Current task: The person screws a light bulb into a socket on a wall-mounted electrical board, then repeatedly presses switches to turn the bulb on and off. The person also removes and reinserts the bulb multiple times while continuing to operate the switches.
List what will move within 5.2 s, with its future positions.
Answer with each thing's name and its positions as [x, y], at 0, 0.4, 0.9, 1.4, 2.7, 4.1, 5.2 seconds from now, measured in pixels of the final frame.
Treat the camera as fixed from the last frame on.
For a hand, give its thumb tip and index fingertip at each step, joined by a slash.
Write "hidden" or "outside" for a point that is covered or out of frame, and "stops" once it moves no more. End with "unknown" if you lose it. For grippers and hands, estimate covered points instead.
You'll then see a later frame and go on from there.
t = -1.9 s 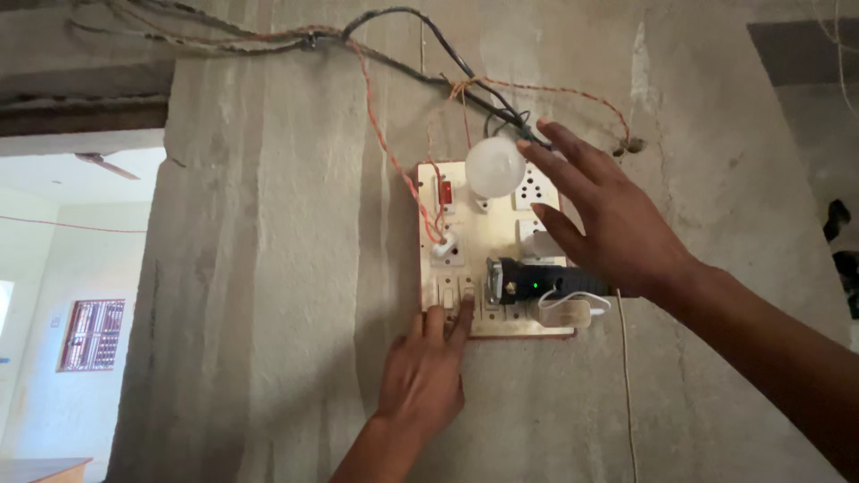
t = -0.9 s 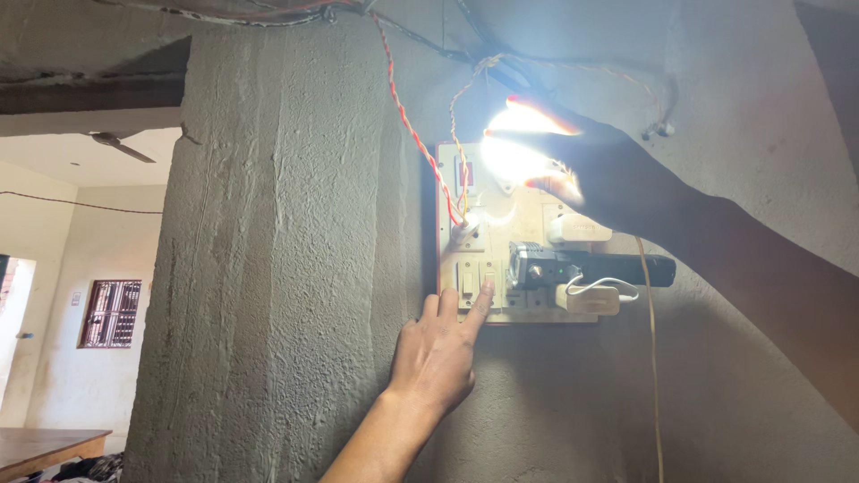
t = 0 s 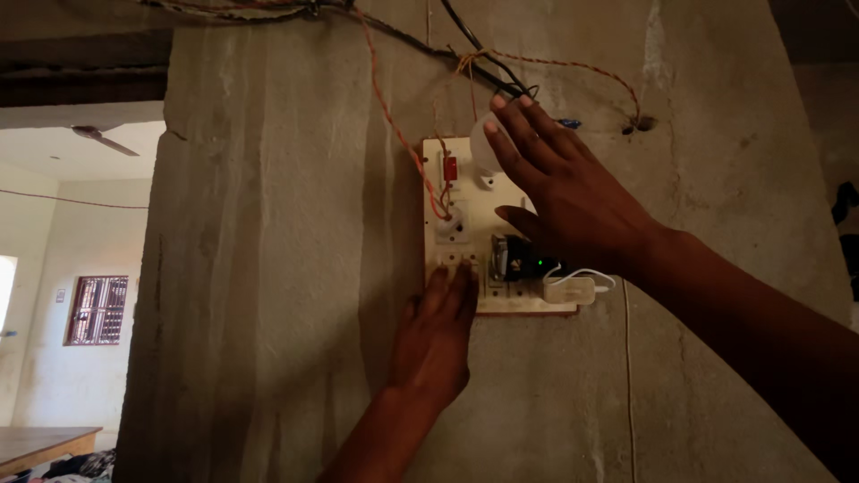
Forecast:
white light bulb: [487, 144] [487, 144] [487, 144] [487, 144] [516, 124] [531, 130] hidden
left hand: [438, 351]/[468, 284] [438, 350]/[469, 280] [437, 351]/[475, 274] [446, 357]/[473, 273] [515, 149]/[513, 96] [533, 157]/[526, 92] [518, 183]/[503, 98]
right hand: [500, 212]/[489, 123] [513, 218]/[502, 130] [514, 217]/[505, 129] [515, 214]/[504, 127] [541, 213]/[560, 142] [514, 221]/[528, 157] [536, 173]/[534, 95]

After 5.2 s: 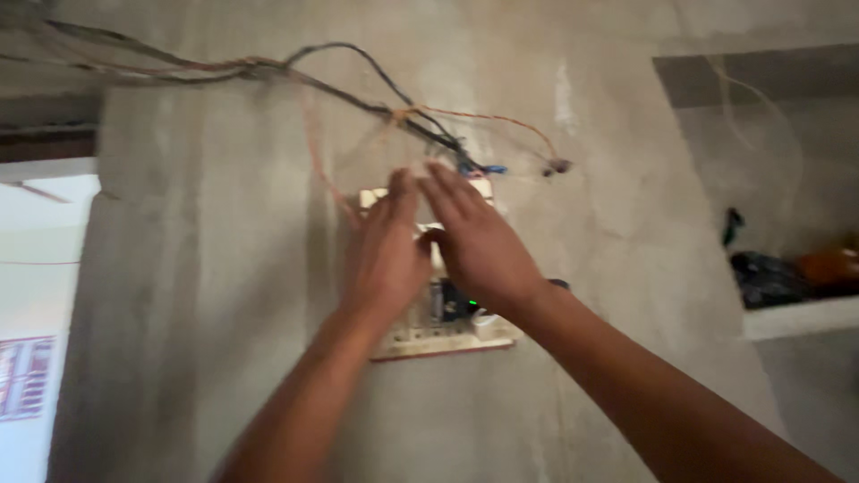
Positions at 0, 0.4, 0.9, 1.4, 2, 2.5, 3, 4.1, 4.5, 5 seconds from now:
left hand: [423, 241]/[402, 170] [432, 253]/[405, 184] [431, 351]/[433, 300] [414, 328]/[421, 282] [413, 316]/[423, 296] [405, 332]/[424, 308] [416, 353]/[420, 311] [395, 380]/[409, 321] [397, 384]/[406, 326] [400, 378]/[407, 326]
right hand: [432, 235]/[422, 172] [441, 228]/[424, 172] [452, 226]/[408, 190] [460, 228]/[407, 185] [438, 238]/[404, 191] [425, 230]/[401, 185] [425, 231]/[401, 180] [458, 201]/[460, 156] [445, 282]/[442, 222] [444, 429]/[418, 379]

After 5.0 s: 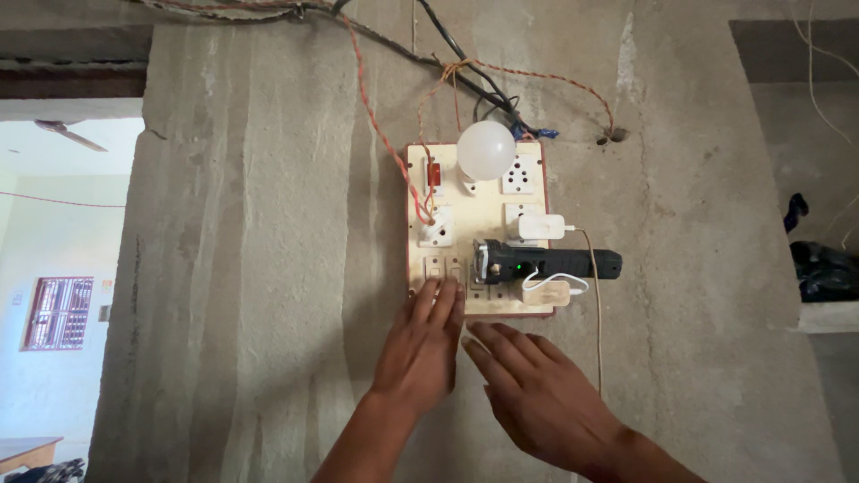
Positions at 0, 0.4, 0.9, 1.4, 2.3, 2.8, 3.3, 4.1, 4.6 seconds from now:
white light bulb: [486, 150] [486, 150] [486, 150] [486, 150] [497, 132] [502, 127] [489, 128] [497, 131] [496, 133]
left hand: [447, 337]/[457, 287] [441, 336]/[452, 279] [436, 332]/[451, 275] [471, 193]/[467, 137] [500, 161]/[506, 102] [511, 158]/[490, 94] [502, 153]/[480, 106] [508, 157]/[475, 120] [509, 157]/[480, 113]
right hand: [494, 390]/[471, 339] [472, 366]/[455, 323] [508, 187]/[506, 110] [499, 172]/[483, 112] [503, 226]/[497, 168] [485, 218]/[496, 169] [493, 226]/[505, 167] [485, 229]/[506, 164] [484, 232]/[504, 165]

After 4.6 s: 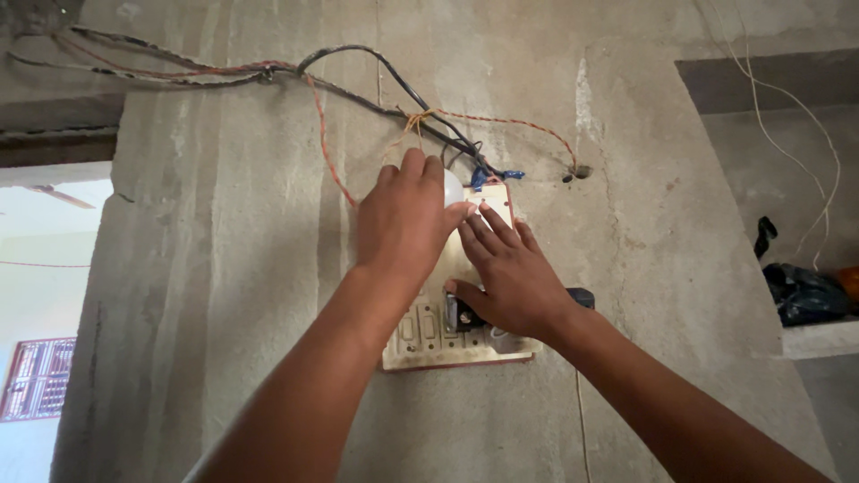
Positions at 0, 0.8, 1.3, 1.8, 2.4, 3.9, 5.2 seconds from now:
white light bulb: [451, 189] [457, 189] [446, 187] [457, 193] [445, 185] [455, 177] [446, 171]
left hand: [466, 211]/[435, 171] [477, 211]/[436, 178] [463, 210]/[453, 170] [459, 225]/[454, 162] [460, 210]/[446, 161] [468, 200]/[440, 165] [449, 196]/[455, 151]

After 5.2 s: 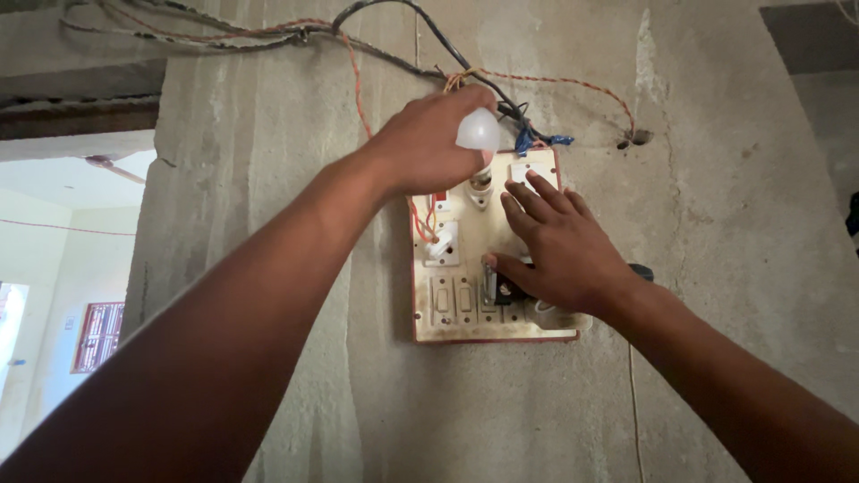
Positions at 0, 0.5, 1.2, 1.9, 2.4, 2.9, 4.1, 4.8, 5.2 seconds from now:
white light bulb: [479, 133] [493, 138] [493, 141] [508, 155] [491, 146] [490, 134] [494, 140] [471, 145] [460, 136]
left hand: [482, 158]/[490, 110] [497, 167]/[502, 115] [499, 175]/[502, 124] [528, 190]/[520, 129] [504, 178]/[497, 125] [510, 167]/[489, 126] [512, 171]/[502, 123] [480, 128]/[479, 110] [488, 152]/[449, 123]

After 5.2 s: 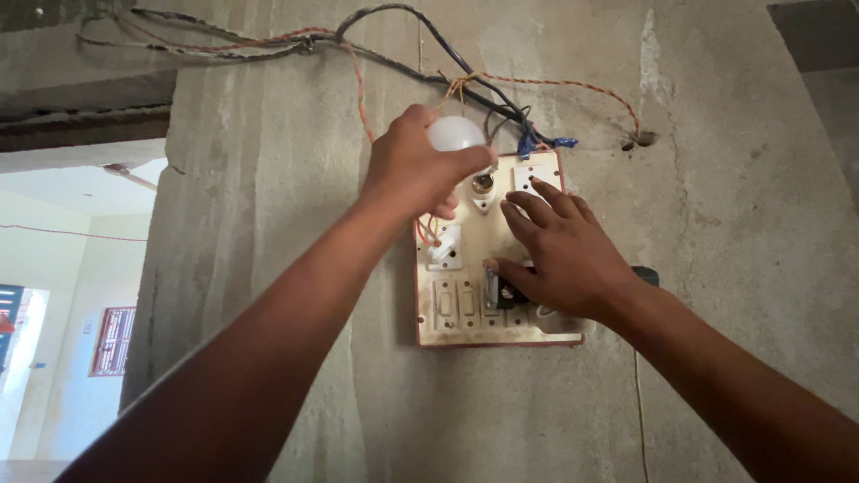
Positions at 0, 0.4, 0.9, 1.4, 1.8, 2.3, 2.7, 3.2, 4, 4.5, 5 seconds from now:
white light bulb: [456, 140] [469, 137] [481, 169] [490, 146] [499, 142] [493, 147] [505, 150] [500, 154] [486, 150] [491, 154] [500, 151]
left hand: [484, 155]/[447, 126] [496, 130]/[448, 121] [504, 109]/[471, 115] [521, 149]/[479, 142] [538, 162]/[500, 132] [522, 173]/[493, 121] [529, 177]/[503, 132] [530, 171]/[499, 110] [519, 176]/[482, 126] [521, 179]/[486, 128] [519, 174]/[494, 129]
right hand: [491, 264]/[508, 203] [492, 265]/[506, 203] [490, 265]/[506, 203] [491, 263]/[506, 202] [492, 265]/[506, 205] [496, 267]/[510, 211] [497, 267]/[508, 219] [499, 266]/[508, 226] [500, 270]/[509, 231] stops

